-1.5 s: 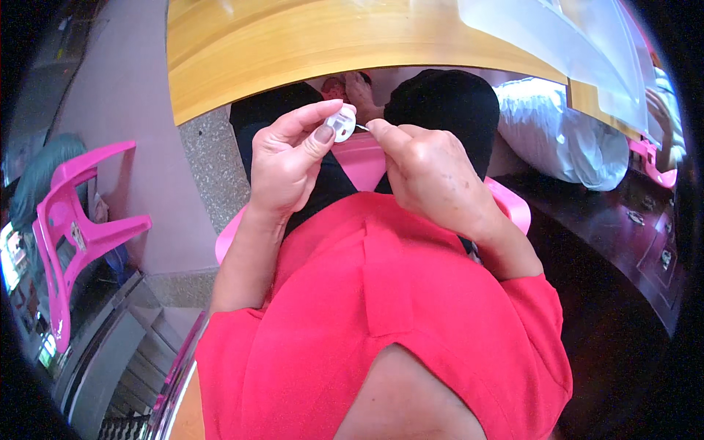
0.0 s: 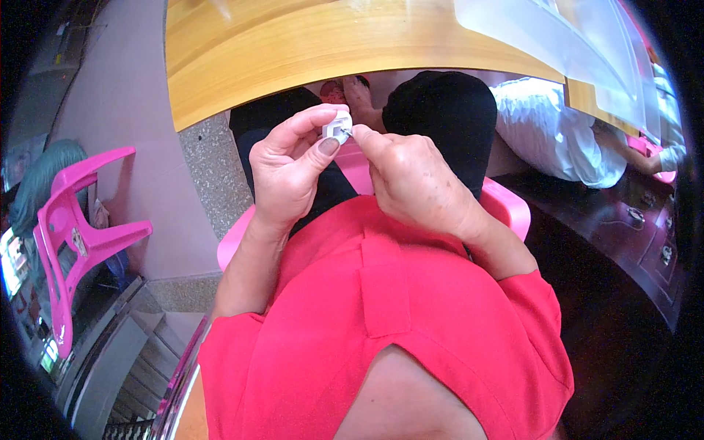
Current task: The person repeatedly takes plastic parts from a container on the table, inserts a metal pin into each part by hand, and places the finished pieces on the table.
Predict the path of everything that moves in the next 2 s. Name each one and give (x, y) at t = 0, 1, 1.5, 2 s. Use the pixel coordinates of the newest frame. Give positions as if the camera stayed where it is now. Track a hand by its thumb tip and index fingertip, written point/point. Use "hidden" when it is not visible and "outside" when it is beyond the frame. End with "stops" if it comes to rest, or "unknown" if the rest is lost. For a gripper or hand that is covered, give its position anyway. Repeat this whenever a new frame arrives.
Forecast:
round white plastic part: (338, 126) (340, 129) (319, 106) hidden
thin metal pin tool: (349, 133) (348, 136) (371, 131) (383, 132)
left hand: (336, 144)/(333, 111) (342, 146)/(341, 121) (303, 111)/(309, 88) unknown
right hand: (380, 161)/(368, 144) (382, 164)/(372, 149) (397, 153)/(379, 133) (405, 149)/(391, 136)

